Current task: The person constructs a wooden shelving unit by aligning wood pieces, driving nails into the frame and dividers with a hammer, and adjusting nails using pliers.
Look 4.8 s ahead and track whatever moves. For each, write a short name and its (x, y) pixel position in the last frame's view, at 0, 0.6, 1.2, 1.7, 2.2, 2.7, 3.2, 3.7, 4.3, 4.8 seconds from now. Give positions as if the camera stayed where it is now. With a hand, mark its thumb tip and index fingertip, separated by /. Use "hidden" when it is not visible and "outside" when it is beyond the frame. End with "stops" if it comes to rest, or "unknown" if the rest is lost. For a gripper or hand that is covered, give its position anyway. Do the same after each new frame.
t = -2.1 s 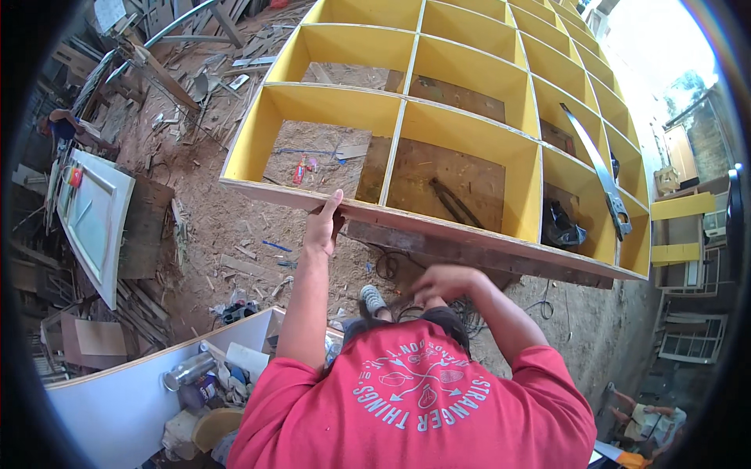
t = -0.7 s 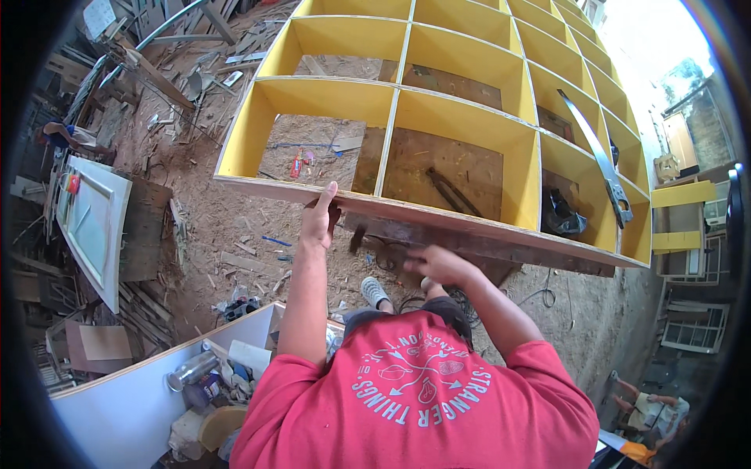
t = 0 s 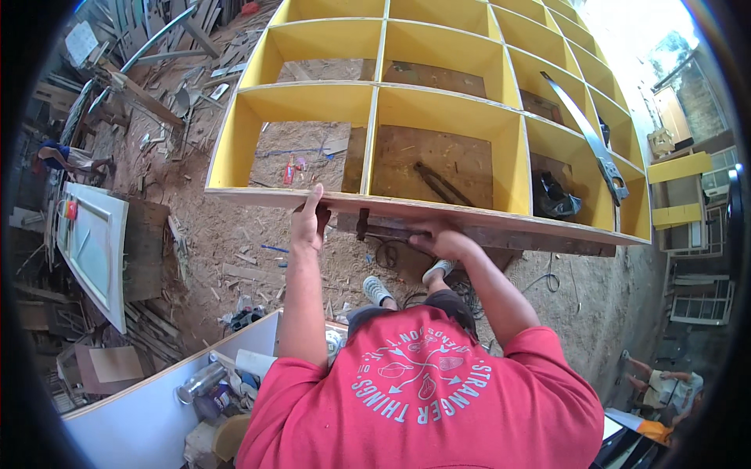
metal hammer: (387, 231) (573, 188) (578, 173) (581, 174) (585, 175) (582, 173) (586, 175) (599, 156) (600, 151) (594, 150)
small nails: hidden hidden hidden hidden hidden hidden hidden (578, 164) (578, 185) (576, 176)
left hand: (319, 189)/(320, 194) (485, 180)/(486, 174) (517, 216)/(518, 216) (516, 213)/(513, 214) (534, 210)/(528, 209) (536, 207)/(531, 207) (537, 202)/(534, 201) (578, 166)/(575, 167) (578, 172)/(581, 179) (574, 174)/(572, 172)
right hand: (411, 240)/(412, 229) (557, 224)/(557, 223) (575, 202)/(575, 197) (577, 201)/(576, 194) (579, 199)/(578, 194) (576, 198)/(575, 193) (580, 200)/(576, 196) (590, 183)/(590, 176) (589, 177)/(592, 171) (581, 175)/(585, 171)

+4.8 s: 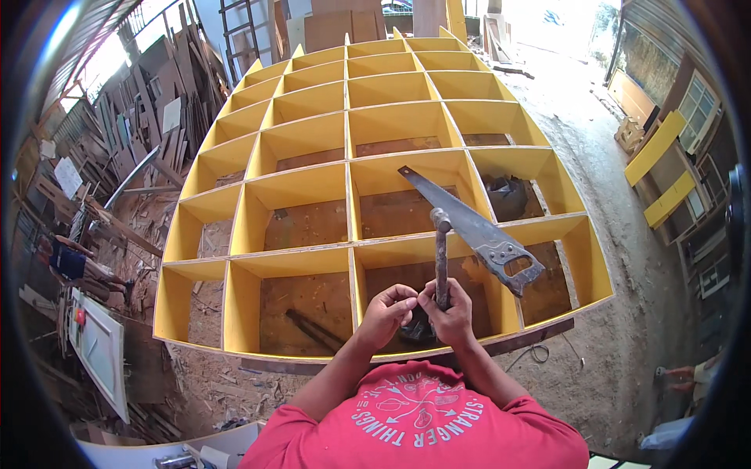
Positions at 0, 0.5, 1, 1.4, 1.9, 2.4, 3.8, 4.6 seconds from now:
metal hammer: (441, 256) (401, 274) (368, 257) (365, 258) (364, 253) (346, 261) (316, 281) (380, 260)
small nails: (419, 298) (360, 302) hidden hidden hidden hidden hidden hidden
left hand: (412, 299)/(415, 295) (365, 304)/(368, 303) (313, 236)/(311, 240) (323, 224)/(319, 229) stops
right hand: (423, 296)/(429, 288) (394, 312)/(399, 307) (374, 289)/(384, 272) (370, 290)/(382, 273) (370, 288)/(381, 271) (367, 292)/(372, 265) (354, 297)/(344, 282) (380, 280)/(387, 263)

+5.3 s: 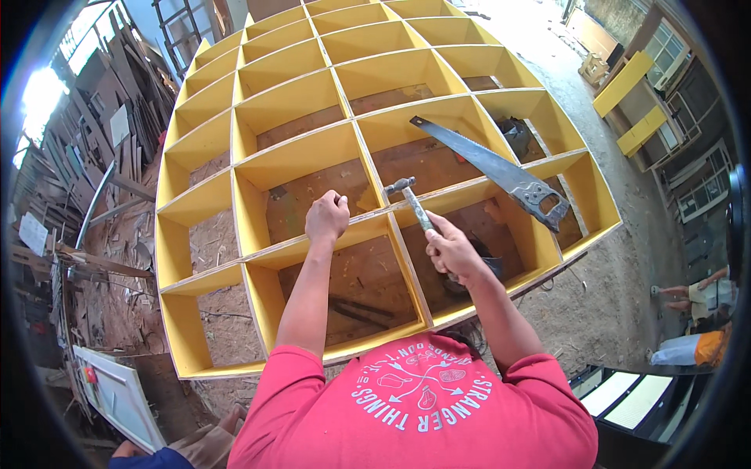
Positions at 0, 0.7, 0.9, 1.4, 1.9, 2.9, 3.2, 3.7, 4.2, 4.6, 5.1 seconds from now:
metal hammer: (417, 211) (415, 210) (407, 206) (408, 240) (413, 295) (304, 306) (304, 291) (342, 289) (291, 340) (257, 416) (254, 410)
left hand: (343, 197)/(338, 204) (343, 198)/(338, 204) (342, 197)/(338, 202) (346, 195)/(342, 200) (316, 228)/(321, 229) (203, 394)/(205, 392) (184, 370)/(182, 370) (210, 354)/(209, 344) (201, 367)/(205, 362) (198, 382)/(205, 370) (189, 374)/(197, 361)
right hand: (429, 234)/(426, 215) (425, 236)/(424, 216) (423, 242)/(427, 214) (423, 281)/(425, 250) (417, 335)/(428, 307) (314, 343)/(319, 312) (301, 322)/(315, 298) (324, 316)/(352, 300) (273, 359)/(292, 355) (244, 415)/(246, 417) (237, 407)/(240, 409)

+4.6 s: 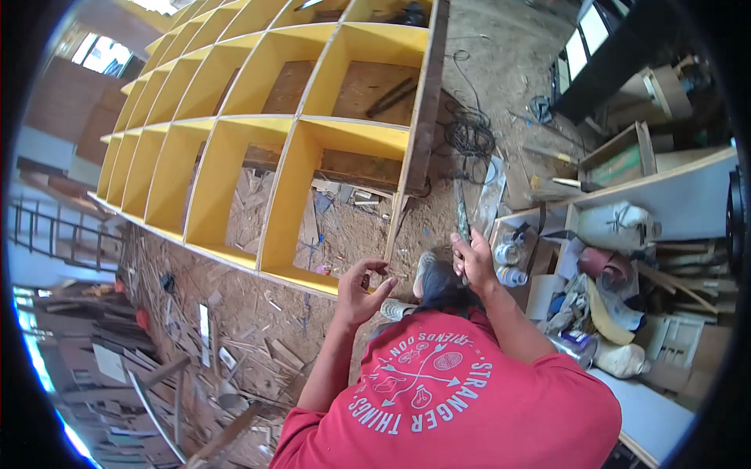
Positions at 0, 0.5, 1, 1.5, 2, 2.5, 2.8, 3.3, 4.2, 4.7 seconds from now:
metal hammer: (461, 213) (453, 226) (441, 282) (419, 303) (411, 316) (410, 334) (392, 317) (397, 317) (425, 322) (428, 322)
left hand: (392, 283)/(380, 262) (377, 310)/(365, 281) (378, 312)/(366, 289) (374, 308)/(369, 300) (375, 305)/(368, 299) (374, 303)/(369, 294) (370, 304)/(364, 298) (374, 305)/(366, 297) (380, 292)/(382, 278) (390, 300)/(402, 293)
right hand: (457, 235)/(460, 240) (444, 248)/(447, 255) (426, 302)/(429, 307) (439, 333)/(443, 311) (443, 341)/(437, 317) (434, 346)/(445, 340) (418, 329)/(423, 324) (419, 329)/(428, 323) (431, 352)/(431, 346) (416, 351)/(408, 354)

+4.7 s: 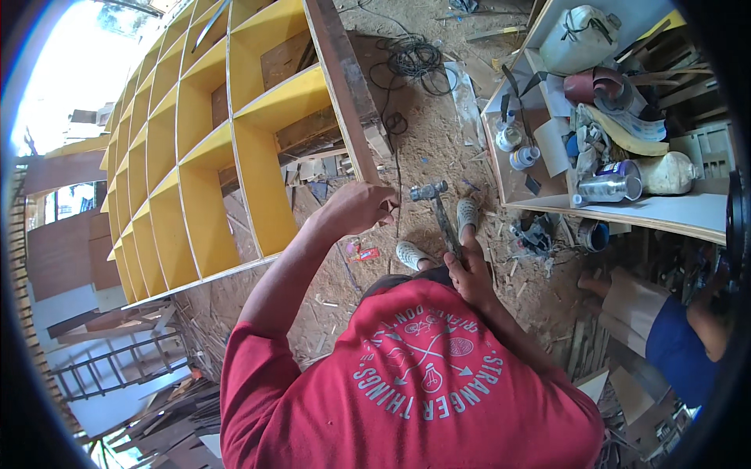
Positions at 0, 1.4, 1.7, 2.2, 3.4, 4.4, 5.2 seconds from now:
metal hammer: (444, 220) (445, 228) (452, 223) (437, 229) (430, 234) (473, 220) (446, 229)
left hand: (388, 215)/(396, 203) (385, 222)/(390, 197) (385, 229)/(383, 204) (378, 232)/(362, 228) (382, 232)/(366, 230) stops
right hand: (448, 255)/(445, 265) (438, 263)/(437, 276) (448, 258)/(440, 272) (438, 261)/(435, 274) (435, 267)/(432, 275) (452, 260)/(443, 269) (436, 268)/(432, 277)

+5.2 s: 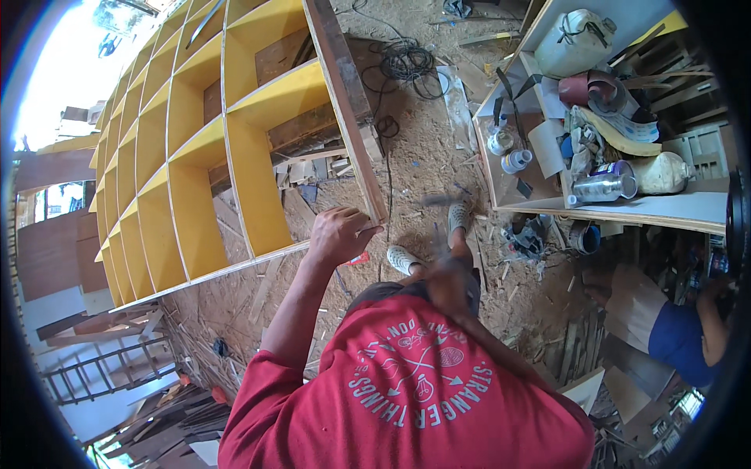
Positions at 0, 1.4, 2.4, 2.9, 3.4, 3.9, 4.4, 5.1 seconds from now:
metal hammer: (442, 230) (435, 214) (440, 143) (434, 153) (443, 165) (439, 161) (418, 186) (413, 188)
left hand: (380, 231)/(365, 227) (391, 223)/(368, 221) (391, 223)/(399, 217) (386, 223)/(394, 215) (387, 223)/(393, 217) (379, 226)/(392, 219) (331, 246)/(335, 220) (329, 249)/(338, 222)
right hand: (433, 270)/(428, 279) (435, 252)/(434, 273) (463, 148)/(481, 147) (457, 152)/(471, 147) (468, 167)/(482, 159) (467, 169)/(477, 164) (451, 183)/(449, 172) (454, 183)/(450, 169)

